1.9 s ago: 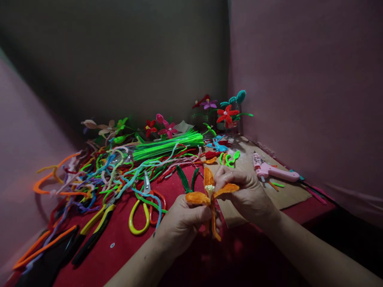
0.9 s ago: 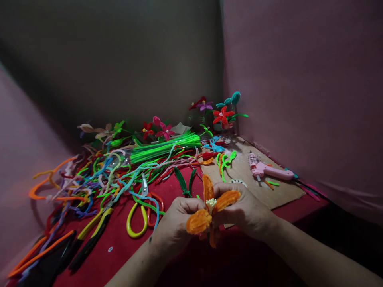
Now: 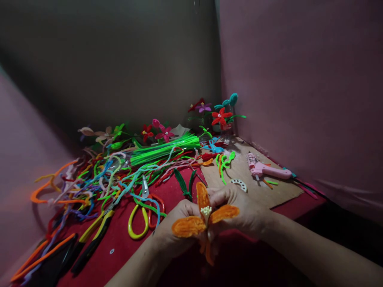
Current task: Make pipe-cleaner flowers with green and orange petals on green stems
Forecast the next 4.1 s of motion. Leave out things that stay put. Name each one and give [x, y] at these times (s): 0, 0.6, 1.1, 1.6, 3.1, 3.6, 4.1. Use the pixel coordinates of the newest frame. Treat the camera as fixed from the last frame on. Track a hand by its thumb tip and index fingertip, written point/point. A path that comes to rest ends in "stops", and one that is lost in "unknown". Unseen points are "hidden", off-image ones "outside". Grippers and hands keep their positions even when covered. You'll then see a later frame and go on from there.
orange pipe-cleaner flower: [206, 214] [209, 207] [207, 200] [170, 174] [172, 170] [189, 178] [178, 173]
pink hot glue gun: [267, 170] [267, 170] [267, 170] [267, 170] [267, 170] [267, 170] [253, 166]
orange pipe-cleaner petal: [207, 163] [207, 163] [207, 163] [207, 163] [212, 148] [210, 174] [200, 169]
left hand: [210, 238]/[211, 240] [212, 225]/[219, 228] [211, 219]/[215, 232] [177, 189]/[180, 195] [177, 181]/[181, 186] [196, 192]/[200, 198] [186, 188]/[188, 194]
right hand: [209, 242]/[202, 223] [209, 228]/[212, 223] [208, 223]/[208, 212] [219, 162]/[215, 162] [221, 145]/[220, 147] [220, 169]/[214, 166] [255, 163]/[249, 154]

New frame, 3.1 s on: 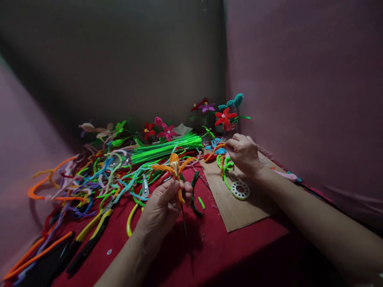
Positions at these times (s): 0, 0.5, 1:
orange pipe-cleaner flower: [175, 170] [193, 179] [182, 174]
pink hot glue gun: [282, 174] [282, 174] [258, 169]
orange pipe-cleaner petal: [217, 149] [219, 178] [206, 171]
left hand: [181, 182]/[184, 187] [200, 195]/[204, 201] [190, 189]/[191, 196]
right hand: [226, 146]/[224, 148] [226, 171]/[220, 167] [260, 166]/[254, 156]

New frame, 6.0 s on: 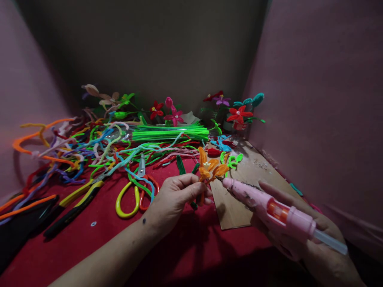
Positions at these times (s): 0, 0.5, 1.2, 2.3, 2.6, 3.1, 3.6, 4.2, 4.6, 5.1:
orange pipe-cleaner flower: [206, 169] [202, 166] [199, 164] [212, 177] [213, 180] [214, 180] [211, 180] [218, 196] [216, 196] [209, 208]
orange pipe-cleaner petal: [220, 171] [219, 168] [218, 166] [224, 183] [222, 179] [223, 179] [222, 174] [233, 187] [233, 192] [230, 204]
left hand: [205, 185]/[208, 194] [204, 181]/[206, 190] [203, 179]/[203, 186] [214, 193]/[218, 204] [213, 196]/[216, 206] [214, 198]/[215, 207] [213, 198]/[214, 209] [218, 211]/[213, 218] [220, 216]/[216, 221] [218, 223]/[216, 230]

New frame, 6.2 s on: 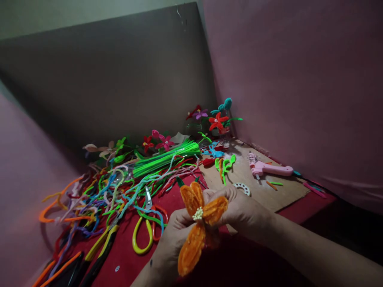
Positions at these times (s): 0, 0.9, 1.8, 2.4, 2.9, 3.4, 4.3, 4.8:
orange pipe-cleaner flower: [198, 218] [198, 215] [218, 224] [213, 218] [169, 186] [172, 184] [185, 187] [184, 188]
orange pipe-cleaner petal: [215, 210] [210, 200] hidden hidden hidden hidden hidden hidden
orange pipe-cleaner petal: [221, 166] [221, 166] [221, 166] [221, 166] [221, 166] [218, 167] [198, 181] [202, 180]
left hand: [203, 230]/[209, 229] [205, 221]/[208, 230] [214, 236]/[213, 246] [211, 232]/[210, 239] [178, 201]/[183, 206] [177, 197]/[182, 201] [193, 200]/[196, 200] [192, 201]/[194, 200]
right hand: [210, 228]/[210, 228] [203, 226]/[199, 223] [192, 222]/[190, 226] [179, 213]/[173, 217] [220, 162]/[220, 162] [222, 157]/[221, 158] [215, 181]/[209, 183] [246, 175]/[236, 165]

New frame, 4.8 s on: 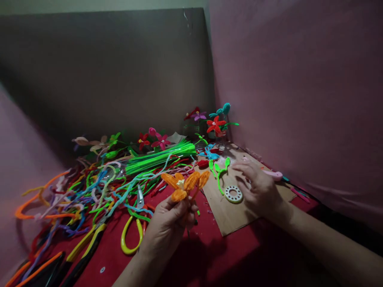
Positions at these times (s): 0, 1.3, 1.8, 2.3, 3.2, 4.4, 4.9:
orange pipe-cleaner flower: [181, 187] [188, 187] stops
pink hot glue gun: [269, 173] hidden [249, 211] [249, 212] hidden [256, 213] [256, 187]

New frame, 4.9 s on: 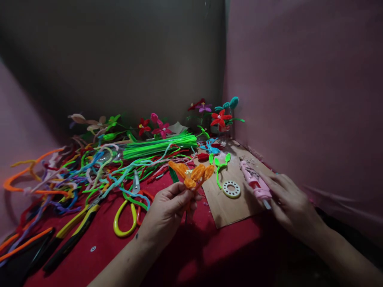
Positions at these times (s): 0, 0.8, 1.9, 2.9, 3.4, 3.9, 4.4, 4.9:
orange pipe-cleaner flower: [189, 176] [186, 174] [192, 182] [192, 187] [192, 191] [196, 181] [199, 201] [189, 154]
pink hot glue gun: [256, 183] [261, 165] stops
orange pipe-cleaner petal: [208, 172] [209, 171] [207, 178] [204, 182] [207, 188] [207, 184] hidden hidden
left hand: [193, 192]/[193, 192] [191, 188]/[192, 189] [196, 198]/[197, 192] [197, 206]/[201, 191] [196, 210]/[200, 202] [196, 201]/[197, 211] unknown
right hand: [267, 193]/[256, 174] [245, 176]/[235, 171] [203, 197]/[199, 202] [196, 207]/[190, 197] [197, 213]/[193, 206] [198, 198]/[200, 202] [206, 222]/[208, 227] [187, 167]/[184, 166]

